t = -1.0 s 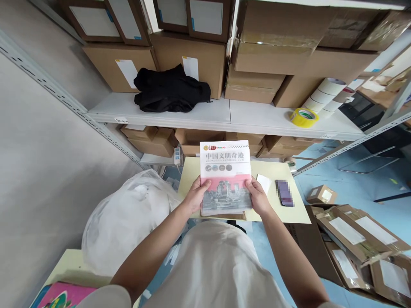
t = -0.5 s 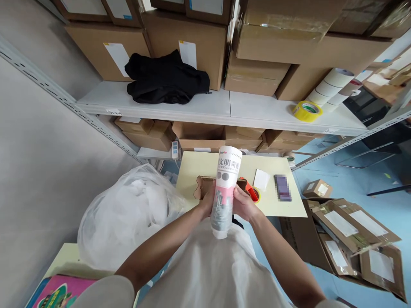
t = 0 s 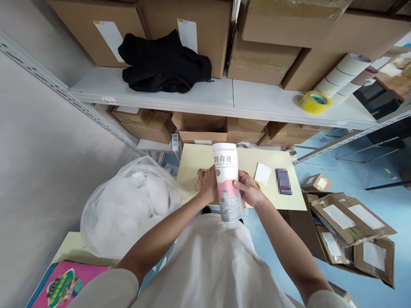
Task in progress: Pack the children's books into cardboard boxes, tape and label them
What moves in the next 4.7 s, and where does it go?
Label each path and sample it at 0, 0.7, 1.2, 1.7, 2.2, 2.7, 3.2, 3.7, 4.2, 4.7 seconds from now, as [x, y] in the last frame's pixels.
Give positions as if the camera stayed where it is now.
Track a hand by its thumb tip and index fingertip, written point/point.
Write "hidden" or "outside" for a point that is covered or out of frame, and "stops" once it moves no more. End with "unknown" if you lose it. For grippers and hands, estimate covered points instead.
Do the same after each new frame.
children's book with white and pink cover: [228, 181] [216, 171] [223, 169] [227, 169] [232, 170] [232, 170] [232, 170] hidden hidden hidden
small cardboard box: [202, 180] [202, 180] [225, 170] [226, 170] [234, 176] [226, 179] [223, 176] [222, 176] [226, 171] [227, 173]

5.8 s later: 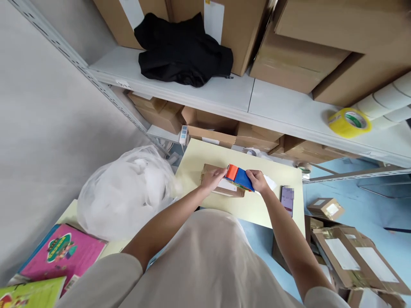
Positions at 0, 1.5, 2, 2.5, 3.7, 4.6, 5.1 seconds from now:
small cardboard box: [222, 182] [222, 182] [222, 182] [225, 183] [211, 172] [212, 173] [216, 177]
orange and blue tape dispenser: [240, 178] [237, 180] [236, 181] [238, 181] [255, 188] [259, 196] [256, 197]
left hand: [225, 170]/[227, 173] [199, 171]/[198, 176] [201, 173]/[203, 174] [216, 194]/[218, 167] [231, 191]/[237, 174] [214, 173]/[211, 158] unknown
right hand: [246, 171]/[253, 180] [242, 176]/[248, 185] [242, 176]/[247, 185] [242, 176]/[247, 184] [257, 185]/[259, 194] [255, 201]/[256, 201] [230, 197]/[239, 182]

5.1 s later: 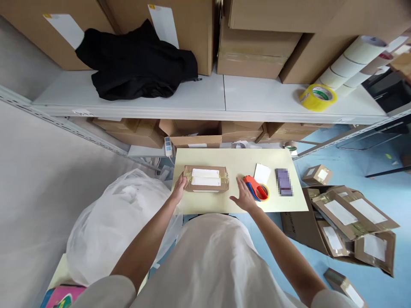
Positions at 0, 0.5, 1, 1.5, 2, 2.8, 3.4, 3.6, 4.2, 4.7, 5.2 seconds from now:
small cardboard box: [213, 181] [218, 183] [213, 176] [213, 177] [211, 181] [211, 181] [211, 181] [211, 181] [206, 181] [201, 185] [219, 171]
orange and blue tape dispenser: [256, 188] [256, 188] [256, 188] [257, 188] [271, 182] [264, 181] [251, 206] [244, 205] [237, 203] [230, 205] [242, 172]
right hand: [232, 195]/[237, 178] [234, 175]/[236, 176] [249, 198]/[253, 191] [251, 195]/[253, 194] [274, 189]/[271, 193] [270, 186]/[268, 195] [252, 200]/[245, 206] [245, 200]/[238, 204] [238, 198]/[232, 200] [233, 202]/[227, 201] [246, 169]/[241, 171]

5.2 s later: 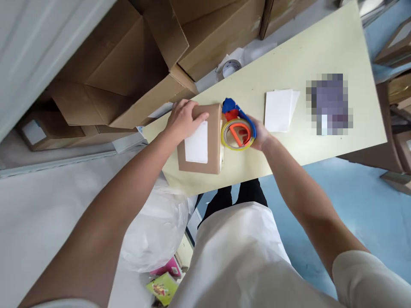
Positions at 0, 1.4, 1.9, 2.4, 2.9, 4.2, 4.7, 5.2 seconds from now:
small cardboard box: [200, 139] [192, 142] [190, 145] [189, 146] [194, 140] [183, 149] stops
orange and blue tape dispenser: [237, 127] [241, 131] [242, 148] [230, 172] [227, 118] [227, 134] [245, 139] [242, 142]
left hand: [204, 120]/[199, 105] [197, 146]/[172, 120] [209, 149]/[197, 118] [204, 141]/[185, 116] [211, 136]/[194, 103] [212, 138]/[198, 116] [210, 141]/[200, 123] [208, 141]/[199, 124]
right hand: [244, 115]/[236, 122] [248, 144]/[241, 119] [250, 163]/[247, 136] [230, 184]/[241, 156] [237, 130]/[227, 105] [236, 140]/[225, 123] [253, 134]/[232, 135] [242, 142]/[228, 141]

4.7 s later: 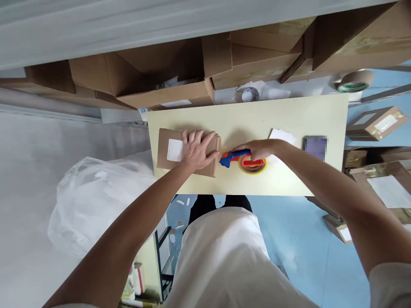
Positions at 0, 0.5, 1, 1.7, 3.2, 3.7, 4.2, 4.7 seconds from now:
small cardboard box: [188, 152] [188, 150] [189, 150] [205, 159] [219, 162] [220, 164] [214, 160] [215, 161]
orange and blue tape dispenser: [245, 160] [243, 162] [266, 177] hidden hidden hidden hidden hidden
white label sheet: [282, 136] [282, 136] [282, 136] [282, 136] [282, 136] [282, 136] [274, 144] [274, 145]
left hand: [218, 152]/[214, 133] [215, 151]/[212, 133] [187, 152]/[174, 135] [190, 174]/[174, 154] [190, 168]/[194, 158] [213, 178]/[211, 154] [242, 173]/[238, 155] [250, 168]/[243, 151]
right hand: [253, 158]/[235, 152] [244, 162]/[231, 157] [278, 201]/[272, 170] unknown

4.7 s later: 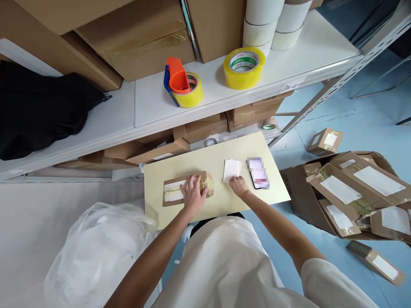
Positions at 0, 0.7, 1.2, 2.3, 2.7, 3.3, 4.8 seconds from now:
white label sheet: [232, 170] [231, 171] [231, 173] [198, 170] [202, 165] [203, 185] [134, 236]
white label sheet: hidden hidden hidden [224, 176] [226, 177] hidden [115, 260]
left hand: [205, 187]/[200, 177] [208, 184]/[203, 175] [230, 172]/[230, 172] [217, 167]/[217, 171] [202, 153]/[203, 155] [190, 192]/[190, 185] [94, 273]/[113, 268]
right hand: [234, 184]/[231, 183] [232, 178]/[232, 178] [235, 168]/[235, 166] [222, 180]/[221, 173] [227, 180]/[226, 170] [212, 179]/[215, 166] [121, 266]/[108, 256]

